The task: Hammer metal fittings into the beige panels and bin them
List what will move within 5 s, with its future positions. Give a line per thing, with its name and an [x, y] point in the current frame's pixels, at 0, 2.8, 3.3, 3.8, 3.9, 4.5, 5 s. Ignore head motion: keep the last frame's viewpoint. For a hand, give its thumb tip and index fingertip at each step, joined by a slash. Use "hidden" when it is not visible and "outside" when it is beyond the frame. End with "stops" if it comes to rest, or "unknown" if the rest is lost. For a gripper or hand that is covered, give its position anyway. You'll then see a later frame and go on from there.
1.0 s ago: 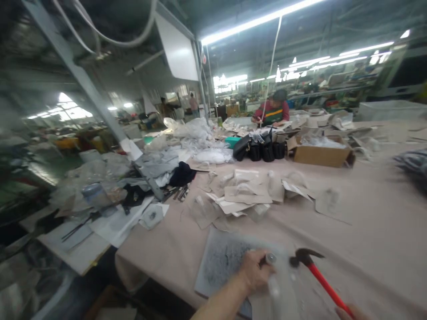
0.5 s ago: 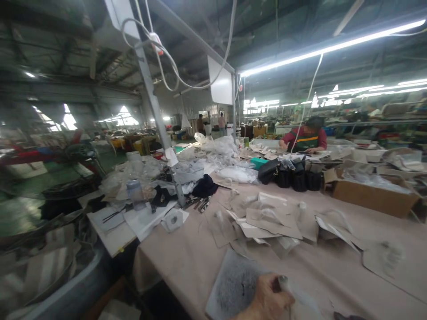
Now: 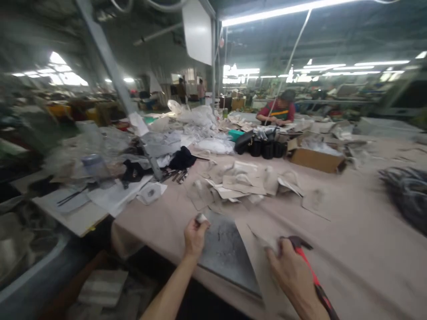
metal punch tool: [200, 220] hidden hidden [221, 231] [219, 232] [238, 229] [249, 235]
beige panel with handle: [315, 201] [319, 198] [316, 202] [309, 220] [299, 237] [251, 275] [258, 278]
right hand: [272, 249]/[276, 251] [321, 204]/[319, 202] [318, 202]/[312, 198] [315, 223]/[323, 208] [303, 239]/[311, 221] [247, 286]/[249, 267] [271, 278]/[273, 267]

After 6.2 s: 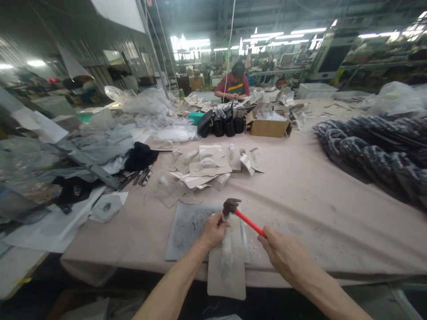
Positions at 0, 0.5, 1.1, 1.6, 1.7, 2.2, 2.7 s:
red-handled claw hammer: [255, 228] [261, 231] [283, 235] [283, 235] [283, 235] [283, 235] [280, 230]
metal punch tool: [225, 218] [226, 217] [224, 218] [206, 196] [209, 200] [221, 209] [223, 210]
beige panel with handle: [227, 255] [227, 254] [225, 254] [224, 224] [234, 240] [228, 251] [230, 252]
left hand: [228, 223]/[230, 219] [228, 224]/[231, 217] [229, 223]/[229, 221] [217, 201]/[214, 197] [220, 203]/[216, 198] [229, 213]/[228, 210] [230, 214]/[229, 212]
right hand: [262, 234]/[268, 241] [263, 242]/[267, 249] [235, 254]/[223, 241] [239, 235]/[234, 227] [236, 236]/[233, 225] [229, 238]/[232, 227] [280, 233]/[283, 234]

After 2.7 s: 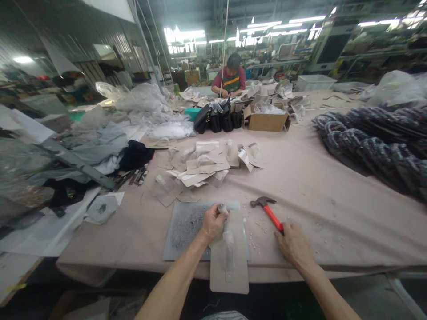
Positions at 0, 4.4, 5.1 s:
metal punch tool: [221, 209] [193, 218] [199, 211]
beige panel with handle: [255, 154] [247, 168] [225, 253]
left hand: [228, 213]/[227, 210] [199, 217]/[196, 215] [207, 213]/[205, 209]
right hand: [279, 229]/[281, 230] [251, 166]/[253, 166] [227, 250]/[227, 230]

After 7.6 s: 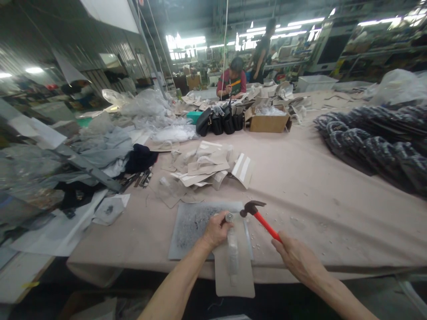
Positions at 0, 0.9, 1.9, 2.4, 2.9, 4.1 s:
red-handled claw hammer: [272, 233] [289, 239] [282, 231] [278, 218] hidden [280, 238]
metal punch tool: [228, 218] [206, 196] [227, 210] [232, 216] [230, 216] [201, 206]
beige panel with handle: [233, 255] [235, 246] [235, 250] stops
left hand: [231, 223]/[233, 222] [216, 201]/[211, 195] [233, 215]/[232, 212] [233, 221]/[236, 220] [233, 221]/[236, 218] [209, 207]/[207, 205]
right hand: [275, 239]/[279, 246] [239, 241]/[236, 227] [281, 234]/[283, 237] [270, 225]/[275, 237] unknown

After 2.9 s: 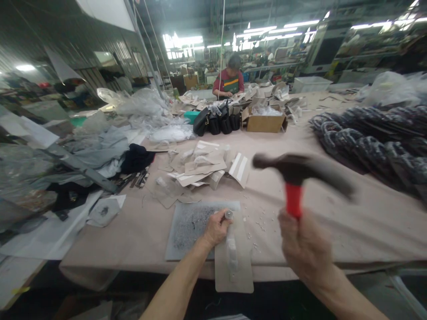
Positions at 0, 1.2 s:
metal punch tool: [228, 215] [198, 206]
left hand: [230, 220]/[233, 217] [206, 207]/[204, 205]

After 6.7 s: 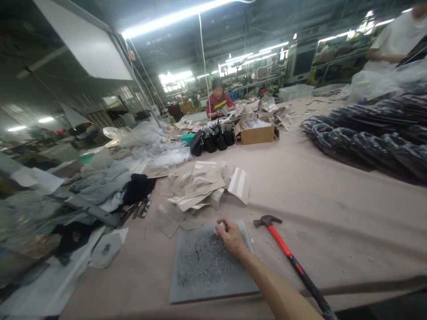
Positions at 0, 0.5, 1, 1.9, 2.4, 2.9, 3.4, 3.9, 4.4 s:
red-handled claw hammer: [288, 253] [288, 253] [288, 253] [288, 253] [288, 253] [288, 253] [284, 248] [270, 243] [256, 224]
metal punch tool: [221, 228] [224, 232] [218, 235] [207, 241] [207, 236] [218, 231] [221, 231] [226, 235] [227, 236]
beige panel with handle: [239, 184] [239, 184] [239, 184] [247, 187] [242, 273] [237, 278] [238, 279] [238, 281] [238, 283]
right hand: [218, 226]/[217, 224] [220, 226]/[219, 224] [225, 234]/[221, 228] [248, 191]/[248, 199] [250, 301]/[251, 296] unknown

